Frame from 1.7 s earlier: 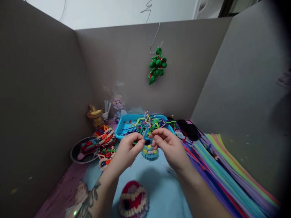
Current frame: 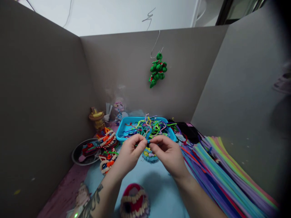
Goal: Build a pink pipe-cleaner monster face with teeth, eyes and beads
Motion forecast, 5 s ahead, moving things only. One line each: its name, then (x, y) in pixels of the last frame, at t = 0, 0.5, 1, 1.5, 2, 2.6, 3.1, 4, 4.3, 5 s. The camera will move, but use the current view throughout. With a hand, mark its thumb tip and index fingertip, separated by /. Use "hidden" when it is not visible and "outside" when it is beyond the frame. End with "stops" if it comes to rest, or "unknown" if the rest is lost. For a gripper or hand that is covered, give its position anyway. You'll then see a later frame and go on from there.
left hand: (147, 140)/(145, 147) (150, 141)/(149, 143) (150, 141)/(148, 143) (148, 140)/(146, 144) (148, 142)/(146, 145) (147, 141)/(144, 144) (148, 141)/(146, 142) (149, 144)/(149, 149) (148, 142)/(149, 144) (154, 145)/(152, 149)
right hand: (150, 144)/(150, 144) (151, 140)/(153, 142) (152, 141)/(152, 145) (151, 142)/(153, 145) (150, 146)/(151, 149) (149, 140)/(151, 144) (151, 138)/(151, 142) (150, 143)/(151, 143) (150, 141)/(151, 143) (154, 145)/(156, 142)

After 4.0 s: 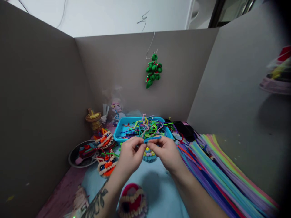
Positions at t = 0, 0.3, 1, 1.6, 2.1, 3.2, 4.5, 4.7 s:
blue and black pipe-cleaner eye: (147, 141) (146, 141) (148, 143) (149, 142) (149, 143) (145, 138) (147, 146) (147, 147)
left hand: (145, 144)/(145, 149) (145, 142)/(145, 144) (150, 145)/(148, 149) (151, 144)/(150, 151) (150, 145)/(148, 152) (145, 139)/(145, 141) (146, 144)/(149, 145) (146, 147)/(149, 149)
right hand: (147, 143)/(147, 143) (147, 141)/(148, 143) (150, 145)/(152, 142) (150, 144)/(149, 137) (150, 142)/(149, 135) (147, 142)/(146, 140) (150, 145)/(152, 151) (150, 146)/(151, 151)

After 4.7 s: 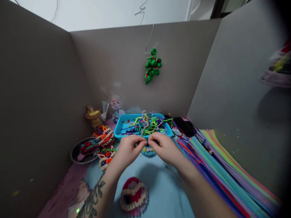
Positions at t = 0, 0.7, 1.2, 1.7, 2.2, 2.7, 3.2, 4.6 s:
blue and black pipe-cleaner eye: (147, 143) (146, 142) (138, 141) (140, 142) (141, 141) (151, 153) (152, 159) (151, 153)
small metal scissors: (167, 165) (167, 165) (167, 154) (166, 156) (166, 155) (158, 171) (160, 177) (160, 168)
left hand: (146, 143)/(149, 144) (145, 142)/(145, 146) (137, 139)/(137, 142) (138, 141)/(140, 144) (140, 139)/(140, 144) (149, 151)/(150, 155) (150, 156)/(151, 161) (149, 149)/(150, 155)
right hand: (150, 141)/(151, 147) (149, 141)/(148, 143) (170, 155)/(170, 156) (173, 159)/(173, 158) (167, 162)/(168, 161) (160, 189)/(157, 187) (162, 194)/(161, 187) (162, 183)/(165, 181)

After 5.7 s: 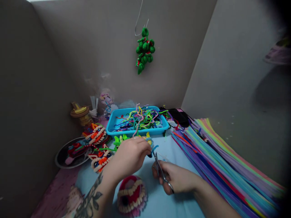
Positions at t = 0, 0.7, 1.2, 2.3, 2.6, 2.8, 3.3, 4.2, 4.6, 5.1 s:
blue and black pipe-cleaner eye: (151, 154) (151, 157) (150, 154) (142, 139) (144, 140) (146, 142) (144, 133) (148, 136) (144, 132) (144, 138)
small metal scissors: (161, 171) (160, 172) (160, 169) (169, 148) (168, 150) stops
left hand: (146, 149)/(150, 155) (148, 154)/(149, 157) (147, 153)/(148, 154) (141, 137)/(141, 142) (144, 137)/(141, 143) (145, 138)/(142, 144) (142, 135)/(143, 134) (145, 137)/(148, 137) (143, 137)/(141, 131) (143, 137)/(139, 135)
right hand: (167, 192)/(157, 178) (163, 192)/(156, 180) (161, 187)/(160, 185) (169, 153)/(170, 160) (175, 152)/(171, 152) (160, 147)/(158, 145) (146, 133)/(148, 139) (148, 135)/(150, 139) (147, 134)/(145, 132) (147, 137)/(143, 138)

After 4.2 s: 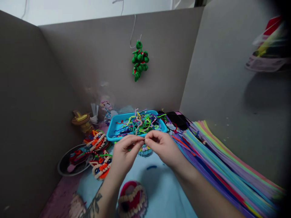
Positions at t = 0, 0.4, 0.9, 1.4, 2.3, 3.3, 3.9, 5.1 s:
blue and black pipe-cleaner eye: (145, 141) (141, 138) (141, 144) (142, 142) (145, 142) (145, 147) (146, 150) (175, 143)
left hand: (142, 142)/(145, 142) (141, 142)/(138, 136) (140, 143)/(137, 141) (140, 142)/(137, 140) (143, 144)/(144, 145) (146, 146)/(140, 152) (147, 151)/(145, 156) (144, 144)/(142, 150)
right hand: (145, 140)/(147, 144) (144, 140)/(142, 138) (144, 142)/(140, 144) (145, 140)/(141, 142) (146, 137)/(148, 142) (147, 139)/(147, 140) (148, 146)/(149, 151) (168, 146)/(165, 148)

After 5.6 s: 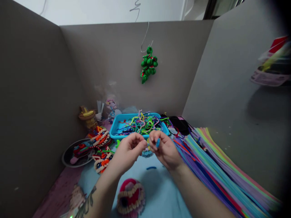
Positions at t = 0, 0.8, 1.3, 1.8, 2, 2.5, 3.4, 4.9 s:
blue and black pipe-cleaner eye: (158, 143) (144, 141) (146, 139) (147, 140) (147, 139) (149, 185) (139, 194) (182, 191)
pink hot glue gun: (77, 201) (77, 201) (77, 201) (77, 201) (77, 201) (77, 201) (74, 216) hidden
left hand: (148, 141)/(145, 146) (145, 137)/(140, 134) (146, 139)/(143, 140) (146, 139)/(145, 141) (145, 139)/(144, 140) (89, 177)/(91, 178) outside/(64, 217) unknown
right hand: (158, 139)/(158, 145) (155, 140)/(152, 137) (148, 139)/(149, 143) (149, 137)/(151, 141) (149, 137)/(151, 141) (148, 179)/(151, 182) (140, 191)/(140, 192) (180, 191)/(174, 189)

